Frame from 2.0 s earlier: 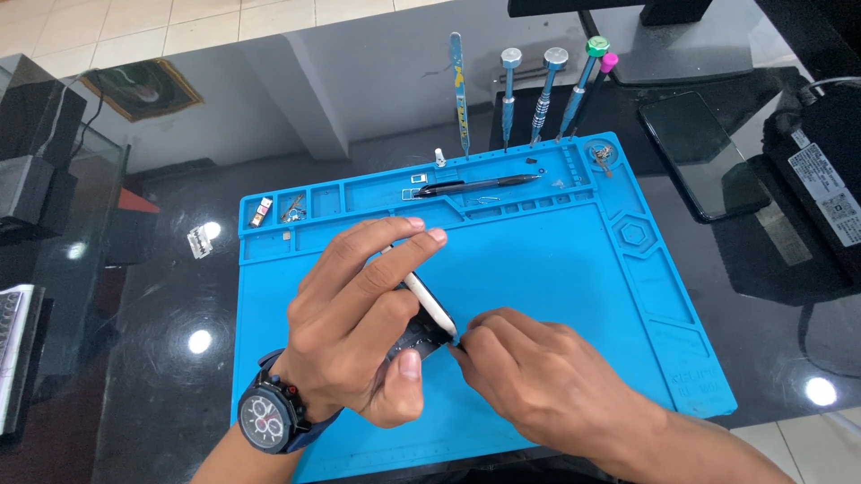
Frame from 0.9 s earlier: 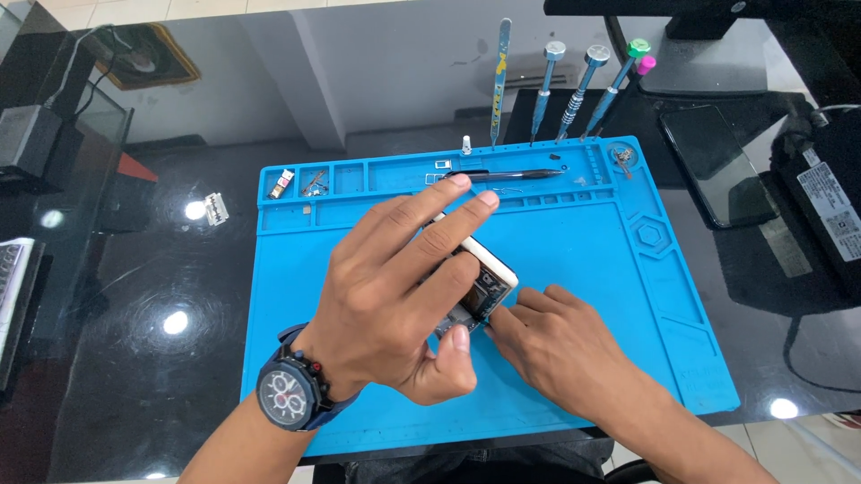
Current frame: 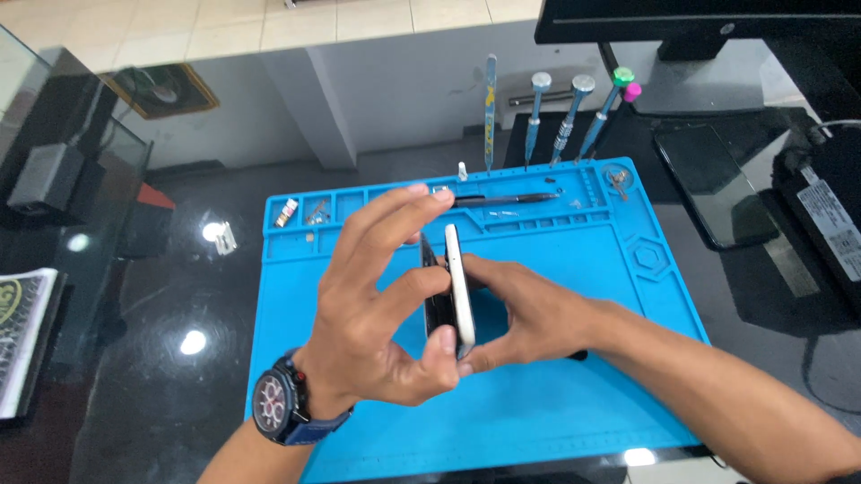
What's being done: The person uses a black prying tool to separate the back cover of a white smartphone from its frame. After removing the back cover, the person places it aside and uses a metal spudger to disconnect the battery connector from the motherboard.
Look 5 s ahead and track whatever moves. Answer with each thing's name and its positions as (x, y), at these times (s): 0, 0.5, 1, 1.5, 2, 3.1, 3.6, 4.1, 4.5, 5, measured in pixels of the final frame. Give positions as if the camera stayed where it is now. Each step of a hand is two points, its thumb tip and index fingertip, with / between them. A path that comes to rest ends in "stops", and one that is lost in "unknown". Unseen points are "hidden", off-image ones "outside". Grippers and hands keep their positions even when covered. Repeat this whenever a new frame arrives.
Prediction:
white smartphone body: (456, 286) (536, 272) (518, 258) (544, 279) (523, 280) (553, 220) (501, 238) (493, 292) (470, 223) (470, 223)
white phone back cover: (429, 280) (486, 281) (478, 255) (503, 285) (492, 283) (430, 229) (396, 221) (476, 235) (496, 254) (518, 308)
small white fingerprint sensor with flex cable: hidden hidden hidden hidden hidden (423, 200) (400, 177) (481, 226) (501, 231) (514, 274)
left hand: (452, 324)/(449, 290) (502, 343)/(475, 218) (479, 317)/(481, 202) (500, 342)/(503, 224) (490, 347)/(487, 220) (451, 290)/(482, 211) (383, 227)/(450, 215) (479, 308)/(458, 206) (480, 273)/(457, 206) (509, 289)/(503, 255)
right hand: (454, 370)/(426, 283) (496, 347)/(463, 254) (487, 330)/(477, 310) (482, 344)/(478, 320) (466, 338)/(456, 314) (496, 304)/(480, 246) (501, 312)/(506, 229) (493, 311)/(512, 246) (523, 282)/(520, 227) (517, 269)/(521, 245)

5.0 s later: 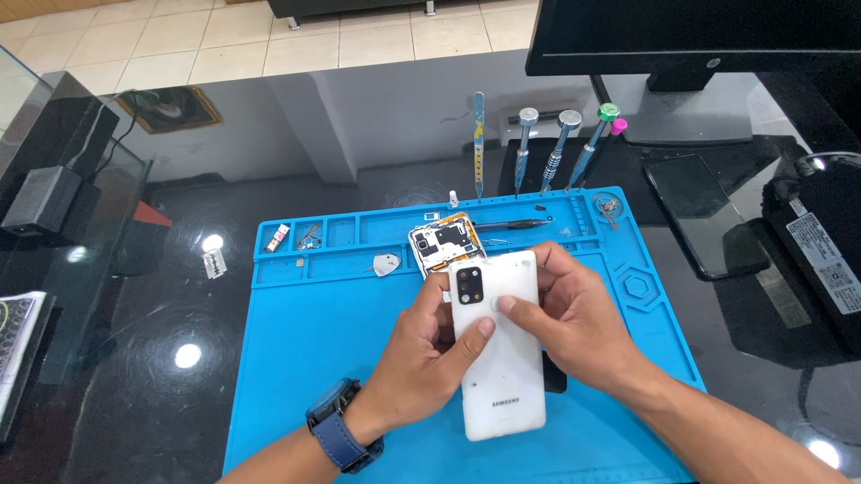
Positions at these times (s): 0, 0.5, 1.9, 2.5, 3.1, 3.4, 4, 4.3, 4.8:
white phone back cover: (499, 344) (496, 357) (476, 361) (383, 307) (388, 343) (370, 349) stops
small white fingerprint sensor with flex cable: (498, 305) hidden hidden (493, 301) (501, 320) (486, 342) (342, 331) (240, 329) (213, 330)
left hand: (491, 323)/(487, 286) (497, 332)/(491, 284) (467, 310)/(485, 281) (413, 291)/(425, 240) (437, 348)/(350, 271) (479, 375)/(474, 329) (333, 342)/(347, 319) (230, 335)/(236, 317) (208, 333)/(214, 324)
right hand: (501, 300)/(506, 275) (495, 314)/(508, 288) (504, 317)/(495, 295) (500, 302)/(498, 292) (514, 336)/(501, 317) (497, 352)/(493, 323) (497, 340)/(484, 322) (501, 337)/(485, 320) (516, 325)/(507, 293)

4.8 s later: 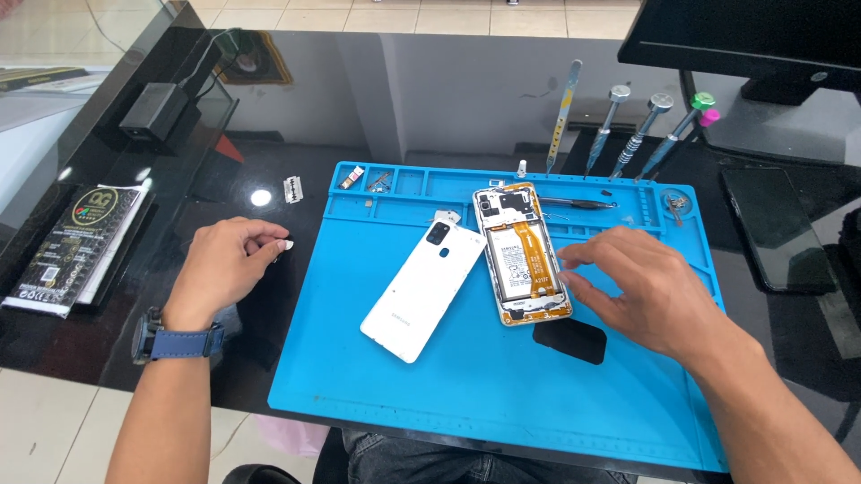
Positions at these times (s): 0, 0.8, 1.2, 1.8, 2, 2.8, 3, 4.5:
white smartphone body: (521, 254) (521, 254) (512, 254) (526, 266) (510, 271) (508, 272) (506, 282) (497, 314)
white phone back cover: (424, 289) (436, 286) (428, 281) (372, 279) (361, 284) (365, 273) stops
flat black prying tool: (569, 339) (569, 339) (569, 339) (569, 339) (569, 339) (569, 339) (569, 339) (587, 339)
left hand: (284, 246)/(288, 240) (482, 308)/(474, 230) (465, 285)/(450, 210) (413, 298)/(413, 201) (404, 300)/(397, 210) (475, 299)/(483, 235) (471, 315)/(483, 238) (510, 282)/(499, 280)
right hand: (567, 289)/(565, 257) (543, 292)/(558, 260) (483, 327)/(537, 240) (557, 328)/(557, 243) (553, 324)/(537, 252) (580, 360)/(589, 327) stops

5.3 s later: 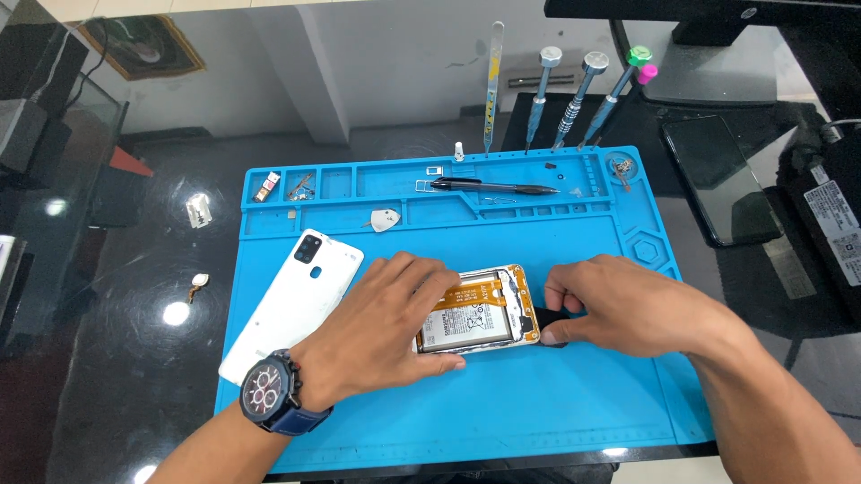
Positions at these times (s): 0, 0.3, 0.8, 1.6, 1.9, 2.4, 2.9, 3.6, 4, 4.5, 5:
flat black prying tool: (556, 324) (575, 257) (555, 235) stops
metal tweezers with yellow pattern: (492, 87) (492, 87) (492, 87) (492, 87) (492, 87) (492, 87) (492, 87) (497, 227) (470, 330) (487, 345) (483, 341)
left hand: (464, 369)/(456, 284) (456, 375)/(456, 287) (466, 376)/(462, 289) (371, 275)/(363, 269) (383, 284)/(376, 274) (410, 297)/(412, 291) (401, 294)/(404, 288) (366, 279)/(373, 275) (375, 293)/(384, 285) (382, 300)/(390, 291) (384, 304)/(392, 289)
right hand: (546, 342)/(558, 320) (590, 269)/(593, 261) (601, 190)/(612, 156) (645, 90)/(689, 33) (647, 117)/(679, 76) (615, 141)/(628, 124) (514, 158)/(514, 133) (460, 243)/(452, 220) (450, 355)/(428, 304) (457, 341)/(432, 304) (452, 343)/(433, 308)

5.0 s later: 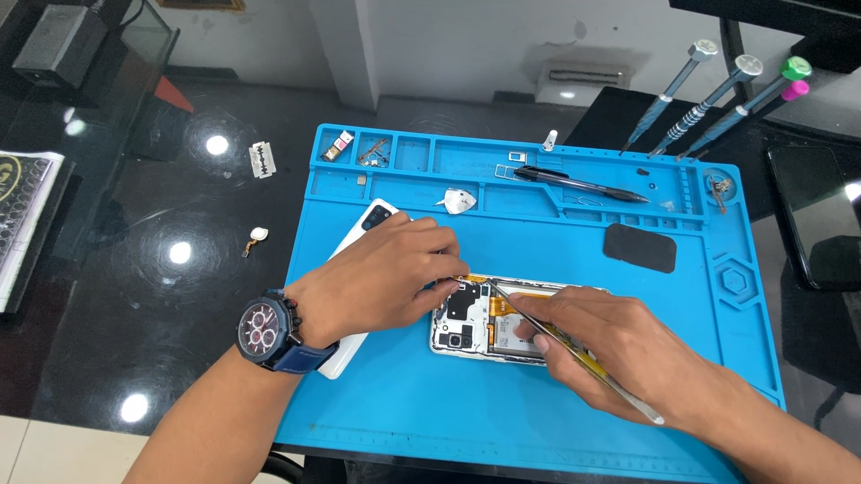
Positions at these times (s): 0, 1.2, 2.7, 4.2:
metal tweezers with yellow pattern: (577, 352) (578, 349) (569, 350) (569, 312)
left hand: (457, 292)/(464, 277) (458, 289)/(467, 276) (479, 288)/(487, 282) (480, 290)/(488, 281)
right hand: (537, 347)/(513, 306) (536, 349)/(514, 303) (617, 446)/(526, 332) (564, 323)/(545, 306)

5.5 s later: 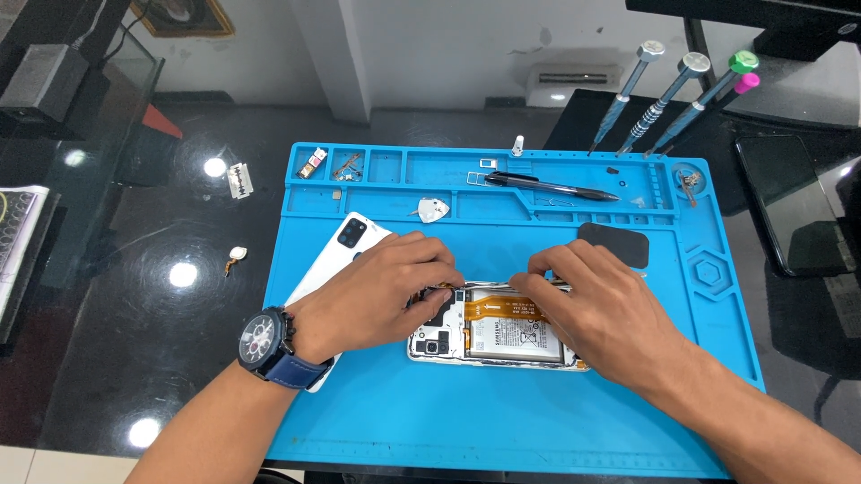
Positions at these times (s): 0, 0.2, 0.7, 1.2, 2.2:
right hand: (528, 317)/(519, 280) (524, 304)/(513, 279) (517, 313)/(509, 277) (517, 312)/(507, 281) (509, 307)/(504, 279)

